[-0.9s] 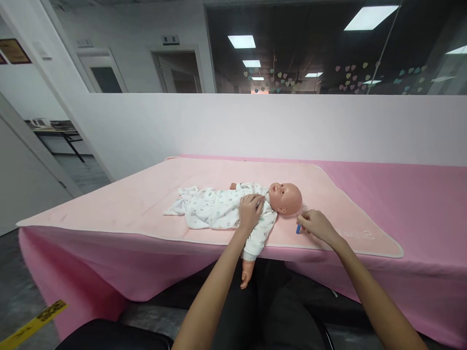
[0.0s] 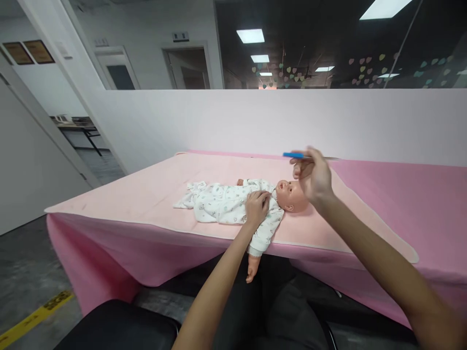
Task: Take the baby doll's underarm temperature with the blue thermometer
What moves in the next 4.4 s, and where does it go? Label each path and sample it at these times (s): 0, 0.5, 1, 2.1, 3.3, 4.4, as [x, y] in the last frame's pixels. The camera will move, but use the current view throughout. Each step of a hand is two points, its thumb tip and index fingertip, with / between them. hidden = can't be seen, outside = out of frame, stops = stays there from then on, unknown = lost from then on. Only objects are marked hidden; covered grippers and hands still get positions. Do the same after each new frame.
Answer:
blue-capped thermometer: [303, 157] [305, 221] [312, 224] [311, 228] stops
left hand: [268, 197]/[272, 195] [266, 194]/[270, 193] [266, 194]/[270, 193] [263, 194]/[265, 194] [261, 195]/[264, 195] [254, 199]/[255, 197]
right hand: [286, 165]/[284, 170] [302, 218]/[303, 220] [313, 228]/[307, 224] [266, 200]/[259, 188] [267, 194]/[262, 191] [260, 199]/[254, 198]

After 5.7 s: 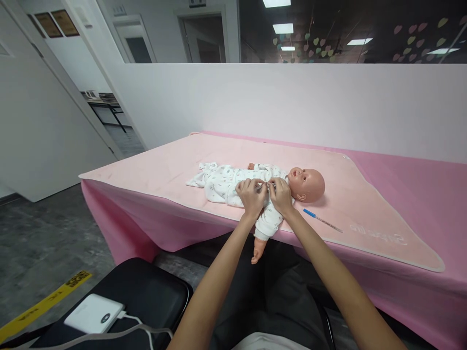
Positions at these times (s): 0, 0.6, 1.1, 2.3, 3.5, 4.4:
left hand: [265, 183]/[264, 185] [247, 187]/[250, 186] [248, 186]/[250, 185] [247, 186]/[251, 185] [250, 183]/[250, 183] [242, 182]/[247, 175]

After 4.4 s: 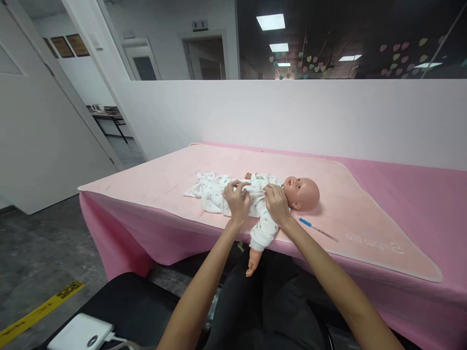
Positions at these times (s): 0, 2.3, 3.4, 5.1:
left hand: [240, 191]/[245, 184] [239, 184]/[245, 183] [262, 173]/[257, 180] [262, 173]/[256, 178]
right hand: [268, 192]/[262, 191] [288, 184]/[285, 189] unknown

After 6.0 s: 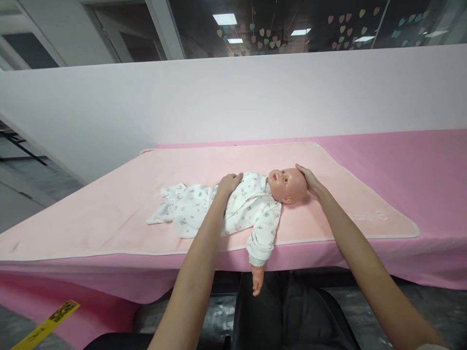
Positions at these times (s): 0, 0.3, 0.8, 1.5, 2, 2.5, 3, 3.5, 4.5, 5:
blue-capped thermometer: hidden hidden hidden hidden hidden [261, 174] [248, 145] [248, 140] [298, 215] [300, 215]
left hand: [241, 174]/[239, 182] [242, 174]/[240, 183] [241, 176]/[240, 178] [268, 197]/[268, 192] [245, 171]/[249, 176] [243, 169]/[246, 172] [266, 191]/[266, 189] [266, 190]/[265, 188] [264, 186]/[265, 184] [259, 184]/[260, 183]
right hand: [295, 165]/[287, 172] [295, 165]/[287, 173] [295, 165]/[287, 173] [295, 165]/[291, 169] [256, 185]/[255, 189] [261, 172]/[269, 179] [284, 136]/[272, 142] [284, 135]/[273, 149] [314, 210]/[319, 224] [258, 197]/[253, 196]

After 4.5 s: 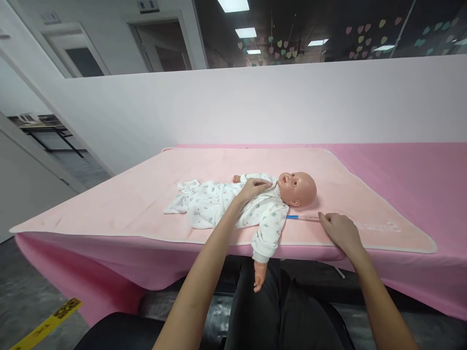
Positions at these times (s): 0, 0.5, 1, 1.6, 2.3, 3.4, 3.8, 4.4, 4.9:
left hand: [273, 186]/[273, 185] [268, 184]/[269, 183] [267, 189]/[269, 187] [267, 192]/[268, 186] [266, 189]/[268, 188] [249, 198]/[250, 191] [243, 197]/[247, 195] [241, 198]/[246, 196] [249, 199]/[249, 197]
right hand: [321, 214]/[326, 229] [266, 196]/[261, 195] [271, 190]/[265, 187] [270, 191]/[267, 183] [273, 191]/[268, 191] [265, 192]/[259, 190] [249, 194]/[249, 197] [252, 197]/[249, 199] [253, 196]/[249, 197]

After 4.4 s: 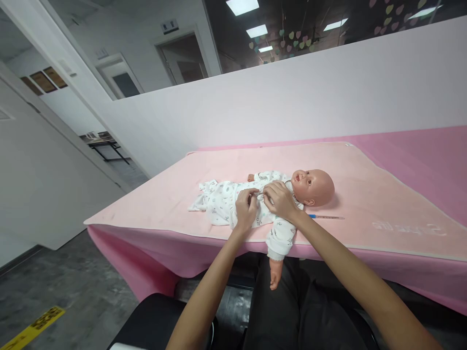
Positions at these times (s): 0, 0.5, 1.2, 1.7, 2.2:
left hand: [254, 196]/[259, 193] [262, 196]/[263, 194] [262, 197]/[262, 196] [261, 198]/[263, 198] [246, 204]/[243, 209]

